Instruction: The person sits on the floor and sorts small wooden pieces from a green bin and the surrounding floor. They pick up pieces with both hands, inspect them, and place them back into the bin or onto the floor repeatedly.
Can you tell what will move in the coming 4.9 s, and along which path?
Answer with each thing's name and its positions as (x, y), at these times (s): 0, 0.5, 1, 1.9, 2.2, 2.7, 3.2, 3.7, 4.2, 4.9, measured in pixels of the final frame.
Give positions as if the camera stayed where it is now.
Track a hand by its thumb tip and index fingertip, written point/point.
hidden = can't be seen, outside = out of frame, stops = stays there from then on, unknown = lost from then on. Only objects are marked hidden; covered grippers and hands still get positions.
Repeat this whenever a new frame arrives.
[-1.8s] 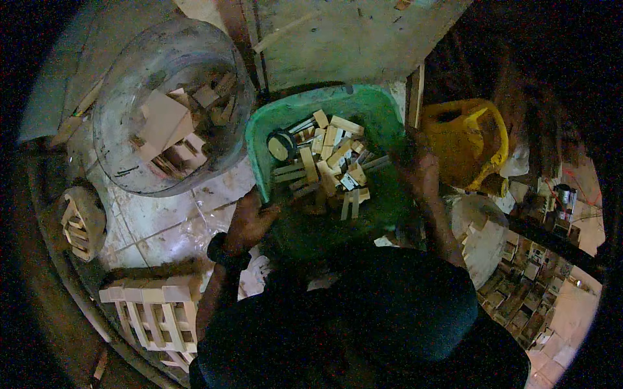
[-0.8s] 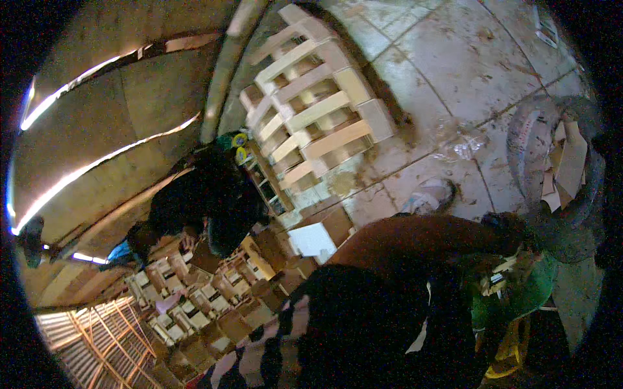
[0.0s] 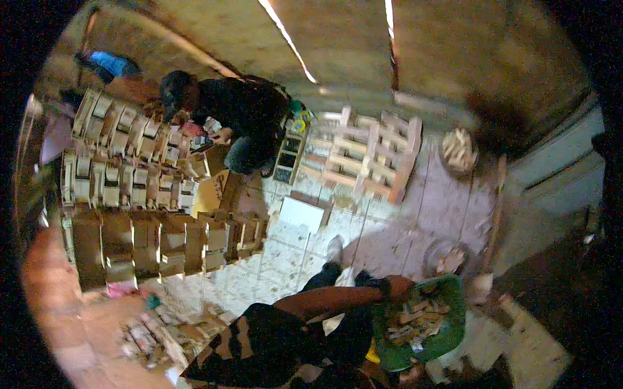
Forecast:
green plastic bin: (419, 323) (403, 244) (346, 227) (361, 217) (351, 216) (351, 220) (366, 219) (366, 220) (378, 221) (379, 224)
left hand: (420, 297)/(424, 280) (267, 296)/(267, 295) (289, 343)/(286, 344) (297, 311)/(297, 310) (296, 331)/(307, 333) (283, 331)/(285, 328) (295, 351)/(297, 340) (299, 345)/(306, 333) (282, 356)/(294, 344) (314, 324)/(312, 319)
right hand: (411, 351)/(416, 349) (430, 287)/(433, 283) (385, 236)/(385, 236) (376, 252)/(373, 247) (399, 227)/(394, 221) (398, 239)/(394, 233) (402, 248)/(399, 240) (401, 251)/(398, 242) (405, 253)/(403, 243) (409, 260)/(407, 250)

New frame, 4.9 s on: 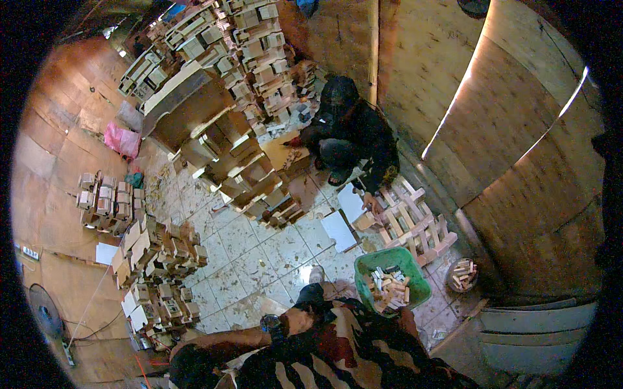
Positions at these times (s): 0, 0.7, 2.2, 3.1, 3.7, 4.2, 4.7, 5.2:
green plastic bin: (391, 282) (394, 281) (204, 238) (163, 175) (140, 185) (153, 197) (161, 202) (162, 199)
left hand: (314, 317)/(313, 313) (358, 317)/(362, 310) (196, 313)/(210, 317) (145, 222)/(156, 230) (133, 201)/(138, 206) (143, 179)/(146, 181) (153, 181)/(154, 182) (167, 175)/(165, 181)
right hand: (393, 318)/(395, 311) (397, 306)/(394, 305) (235, 246)/(237, 244) (186, 174)/(186, 174) (157, 174)/(158, 174) (163, 188)/(164, 188) (170, 191)/(171, 193) (162, 167)/(162, 165)

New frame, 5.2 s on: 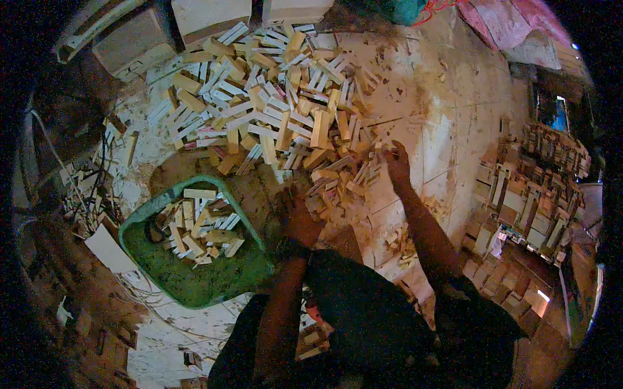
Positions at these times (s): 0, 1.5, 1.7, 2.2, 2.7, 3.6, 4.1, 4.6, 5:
handful of slatted wooden pieces: (343, 180) (358, 187) (330, 172) (180, 235) (196, 229) hidden hidden hidden hidden
handful of slatted wooden pieces: hidden hidden hidden hidden (322, 224) (329, 215) (328, 213) (327, 208) (296, 188)
left hand: (320, 213)/(302, 187) (351, 189)/(349, 181) (316, 199)/(316, 193) (170, 254)/(153, 243) (205, 255)/(181, 239) (312, 224)/(304, 208) (327, 216)/(315, 199) (327, 208)/(322, 198) (284, 220)/(282, 209)
right hand: (379, 150)/(385, 143) (369, 179)/(359, 173) (345, 173)/(331, 155) (187, 239)/(180, 198) (311, 189)/(310, 171) (346, 211)/(347, 206) (333, 214)/(330, 209) (335, 212)/(325, 208) (315, 222)/(310, 205)

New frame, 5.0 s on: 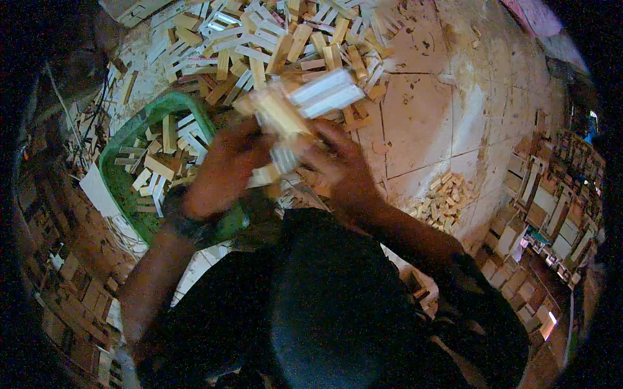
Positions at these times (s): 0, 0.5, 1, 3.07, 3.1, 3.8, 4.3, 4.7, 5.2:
handful of slatted wooden pieces: (290, 119) (177, 200) hidden hidden hidden hidden hidden hidden hidden
handful of slatted wooden pieces: hidden (299, 91) (299, 91) (202, 119) (185, 132) (164, 185) (177, 172) (174, 161) (199, 167)
handful of slatted wooden pieces: hidden hidden hidden hidden hidden hidden hidden (253, 54) (266, 45)
left hand: (266, 151)/(269, 141) (146, 242)/(145, 226) (241, 132)/(239, 118) (154, 152)/(174, 136) (135, 179)/(154, 157) (144, 213)/(127, 209) (169, 176)/(134, 156) (179, 177)/(150, 153) (242, 33)/(226, 19)
right hand: (299, 151)/(298, 131) (297, 175)/(294, 154) (331, 200)/(330, 187) (227, 62)/(218, 62) (194, 87)/(191, 79) (190, 193)/(170, 142) (190, 184)/(175, 151) (199, 179)/(184, 141) (289, 50)/(329, 46)

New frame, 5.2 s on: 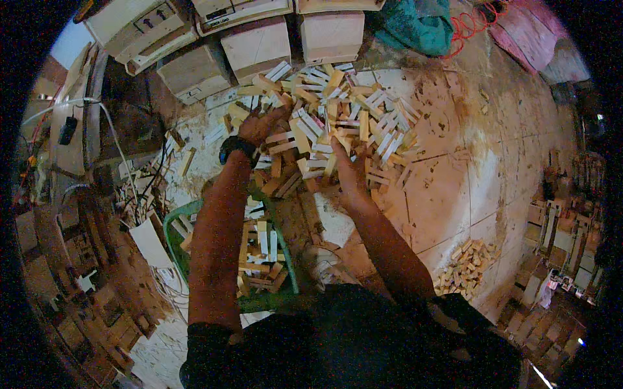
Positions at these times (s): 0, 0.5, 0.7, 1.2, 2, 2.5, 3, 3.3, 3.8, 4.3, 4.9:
handful of slatted wooden pieces: (307, 141) (311, 155) (320, 162) (318, 178) (218, 257) (231, 256) (231, 251) (234, 254) (230, 251) stops
small bunch of slatted wooden pieces: hidden hidden hidden hidden hidden hidden (235, 148) (235, 148) (238, 141) (240, 136) (244, 131)
left hand: (285, 126)/(269, 107) (315, 125)/(315, 118) (322, 148)/(324, 133) (312, 169)/(313, 147) (198, 266)/(182, 256) (230, 267)/(219, 241) (231, 261)/(206, 238) (209, 241)/(189, 217) (198, 233)/(182, 215) (194, 137)/(175, 129) (195, 185)/(183, 161)
right hand: (327, 150)/(359, 140) (327, 134)/(353, 134) (326, 138)/(349, 124) (319, 155)/(327, 128) (241, 260)/(228, 219) (238, 264)/(221, 231) (242, 251)/(221, 229) (233, 263)/(215, 245) (241, 158)/(215, 131) (251, 159)/(238, 127) (251, 149)/(238, 120)

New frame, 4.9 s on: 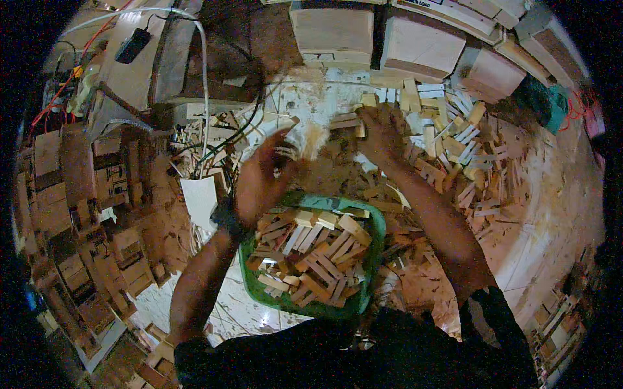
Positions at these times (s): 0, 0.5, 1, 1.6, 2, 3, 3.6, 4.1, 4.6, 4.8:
small bunch of slatted wooden pieces: (356, 121) (397, 153) (305, 235) (306, 232) hidden hidden hidden hidden hidden hidden
small rectangular wooden block: (289, 125) (289, 125) (275, 132) (322, 110) (409, 186) hidden hidden hidden hidden hidden
handful of slatted wooden pieces: hidden hidden hidden (426, 99) (426, 99) (437, 114) (445, 129) (442, 140) (461, 126) (474, 123)
left hand: (295, 168)/(286, 133) (271, 169)/(261, 154) (285, 140)/(273, 127) (315, 121)/(318, 111) (404, 208)/(411, 187) (393, 110)/(376, 89) (434, 133)/(418, 116) (435, 138)/(427, 106) (463, 141)/(452, 118) (475, 145)/(456, 118)
right hand: (359, 143)/(355, 107) (395, 160)/(390, 118) (313, 275)/(306, 237) (319, 272)/(314, 246) (405, 214)/(423, 181) (477, 132)/(490, 125) (466, 119)/(456, 111) (464, 125)/(456, 125) (480, 115)/(466, 113) (510, 126)/(492, 110)

